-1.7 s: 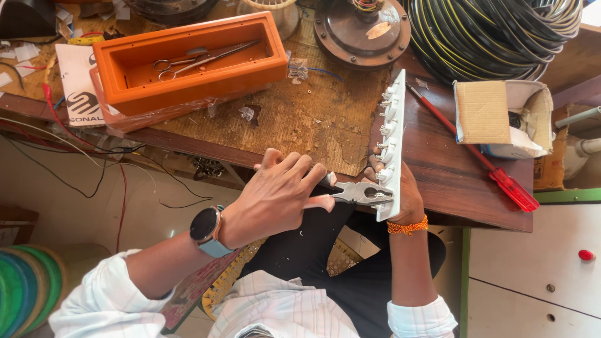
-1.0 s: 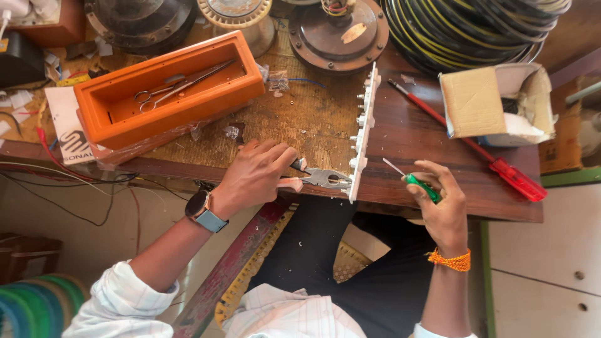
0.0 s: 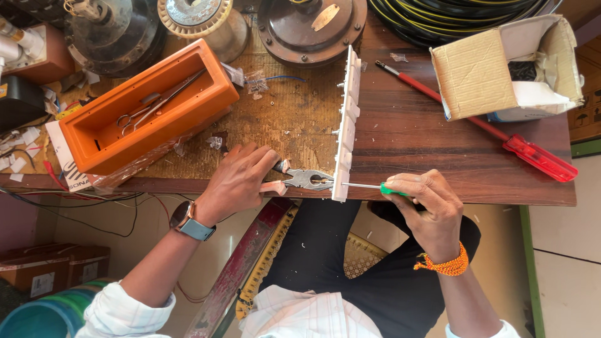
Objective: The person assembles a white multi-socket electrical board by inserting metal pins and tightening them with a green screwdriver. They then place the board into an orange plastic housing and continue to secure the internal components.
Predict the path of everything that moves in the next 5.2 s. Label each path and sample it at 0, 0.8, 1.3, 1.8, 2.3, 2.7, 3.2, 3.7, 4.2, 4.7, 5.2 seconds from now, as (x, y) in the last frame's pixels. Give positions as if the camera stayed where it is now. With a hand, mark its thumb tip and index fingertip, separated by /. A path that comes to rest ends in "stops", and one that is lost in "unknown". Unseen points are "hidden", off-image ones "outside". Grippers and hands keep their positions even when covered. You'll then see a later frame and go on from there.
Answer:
white multi-socket board: (347, 124) (344, 125) (342, 125) (340, 126) (344, 127) (568, 145) outside outside hidden hidden hidden
orange-handled pliers: (294, 178) (294, 177) (295, 176) (303, 172) (293, 164) (309, 126) (394, 108) (409, 107) (411, 49) (383, 64) (383, 64)
green screwdriver: (387, 189) (382, 188) (382, 187) (386, 138) (391, 139) (395, 139) (395, 139) (405, 105) (423, 83) (414, 82) (414, 82)
left hand: (267, 185)/(272, 165) (262, 186)/(269, 164) (264, 184)/(270, 163) (271, 184)/(269, 162) (263, 180)/(257, 165) (289, 153)/(284, 138) (377, 131)/(366, 107) (398, 104)/(396, 87) (410, 67)/outside (172, 137)/(153, 105) (154, 149)/(139, 123)
right hand: (383, 193)/(388, 182) (381, 196)/(382, 182) (386, 186)/(386, 185) (389, 136)/(389, 122) (357, 152)/(342, 145) (527, 164)/(558, 135) outside outside (595, 255)/(583, 210) (577, 263)/(558, 207) (598, 279)/(577, 211)

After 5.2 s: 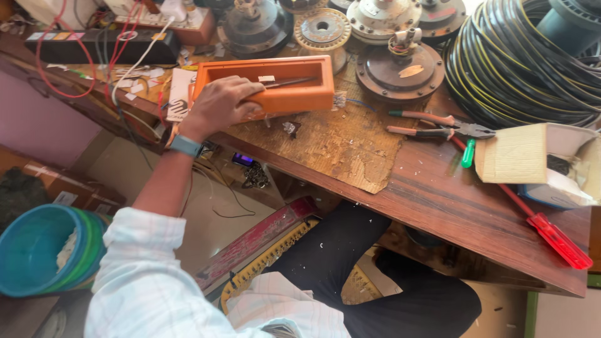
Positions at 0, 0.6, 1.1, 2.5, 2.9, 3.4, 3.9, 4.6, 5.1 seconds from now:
white multi-socket board: hidden outside (579, 306) (375, 168) (377, 167) (385, 165) (476, 131) (411, 175) (387, 179)
open orange plastic housing: (264, 86) (389, 185) (399, 184) (399, 184) (394, 178) (395, 175) (401, 177) stops
steel scissors: (275, 84) (382, 179) (399, 180) (304, 142) stops
left hand: (263, 109)/(265, 86) (371, 205)/(386, 190) (365, 184)/(369, 167) (294, 138)/(290, 134) (342, 183)/(352, 136) (342, 182)/(353, 132) (361, 187)/(363, 111) (362, 165)/(364, 146) (349, 145)/(350, 122)
right hand: outside/(596, 293) outside outside (357, 197)/(359, 159) (359, 196)/(360, 156) (367, 189)/(365, 156) (430, 156)/(481, 121) (498, 197)/(516, 185) (418, 213)/(434, 199)

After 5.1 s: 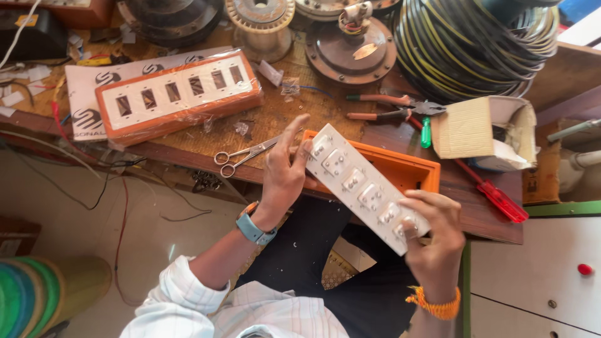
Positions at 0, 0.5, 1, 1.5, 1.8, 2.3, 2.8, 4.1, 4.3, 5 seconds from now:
white multi-socket board: (366, 188) (362, 173) (363, 169) (364, 163) (361, 159) (375, 159) stops
green screwdriver: (426, 129) (426, 129) (426, 129) (426, 129) (426, 129) (426, 129) (420, 126) (347, 145) (333, 145) (328, 147)
open orange plastic housing: (374, 169) (360, 171) (364, 170) (366, 168) (365, 165) (367, 166) (369, 157) (373, 165) stops
left hand: (310, 146)/(306, 119) (304, 149)/(302, 136) (314, 181)/(311, 137) (305, 172)/(308, 137) (307, 170)/(305, 128) (311, 178)/(311, 143) (311, 163)/(314, 155) (321, 170)/(324, 156) stops
right hand: (398, 214)/(411, 195) (374, 205)/(373, 164) (381, 199)/(377, 167) (382, 184)/(378, 165) (372, 182)/(369, 161) (459, 165)/(459, 157) (425, 140)/(410, 127) (336, 153)/(353, 121) (324, 158)/(333, 129) (322, 162)/(328, 129)

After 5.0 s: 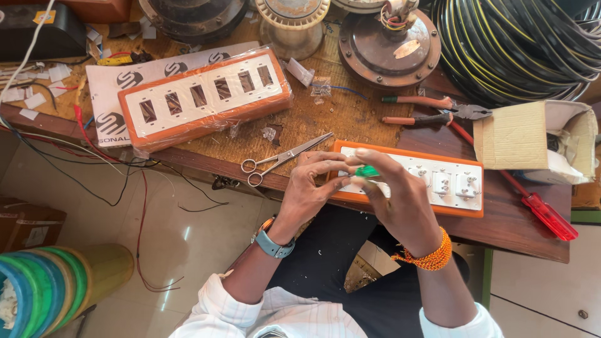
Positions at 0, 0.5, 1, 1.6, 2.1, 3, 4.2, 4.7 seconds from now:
green screwdriver: (366, 172) (466, 186) (444, 185) (432, 189) (434, 190) (444, 170) (450, 173) (444, 177)
left hand: (351, 183)/(352, 172) (354, 180)/(357, 174) (366, 183)/(361, 168) (367, 183)/(352, 172) (351, 178)/(356, 161) (355, 183)/(354, 167) (400, 177)/(409, 172) (401, 175)/(408, 173)
right hand: (356, 184)/(367, 151) (444, 184)/(489, 162) (429, 187)/(458, 158) (411, 187)/(426, 163) (423, 192)/(434, 165) (417, 171)/(450, 156) (422, 171)/(449, 150) (420, 181)/(437, 151)

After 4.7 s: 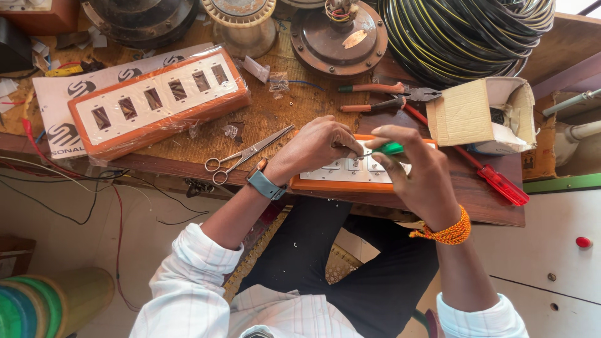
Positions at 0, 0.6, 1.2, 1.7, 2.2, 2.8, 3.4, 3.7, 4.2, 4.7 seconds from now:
green screwdriver: (386, 149) (391, 144) (386, 145) (383, 148) (463, 162) (453, 150) (429, 148) (427, 146) (448, 141) (445, 140)
left hand: (357, 157)/(363, 154) (353, 155)/(360, 151) (353, 158)/(358, 154) (352, 159)/(357, 153) (351, 160)/(351, 151) (364, 159)/(348, 150) (369, 168)/(376, 158) (370, 172)/(373, 164) (403, 160)/(408, 156) (402, 163)/(407, 157)
right hand: (369, 157)/(378, 127) (372, 153)/(385, 112) (370, 156)/(386, 117) (372, 156)/(377, 126) (444, 161)/(480, 133) (429, 147)/(470, 123) (410, 152)/(434, 121) (410, 148)/(427, 124) (425, 138)/(464, 102) (424, 136)/(452, 119)

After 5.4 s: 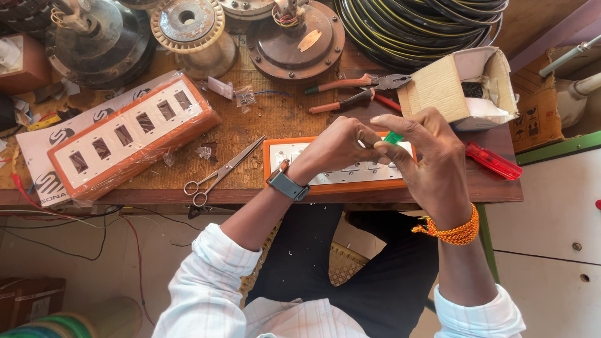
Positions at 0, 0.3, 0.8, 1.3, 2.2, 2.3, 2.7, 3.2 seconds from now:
green screwdriver: (391, 139) (383, 137) (386, 138) (392, 137) (412, 146) (411, 147) (403, 148) (386, 153)
left hand: (387, 162)/(387, 154) (387, 159)/(386, 152) (385, 158)/(383, 153) (381, 159)/(385, 151) (374, 162)/(383, 157) (375, 161)/(382, 157) (373, 160)/(380, 158) (379, 166)/(381, 159)
right hand: (374, 149)/(379, 114) (380, 141)/(379, 110) (372, 149)/(377, 117) (376, 151)/(383, 111) (404, 153)/(416, 123) (402, 153)/(414, 128) (394, 161)/(396, 122) (379, 161)/(376, 132)

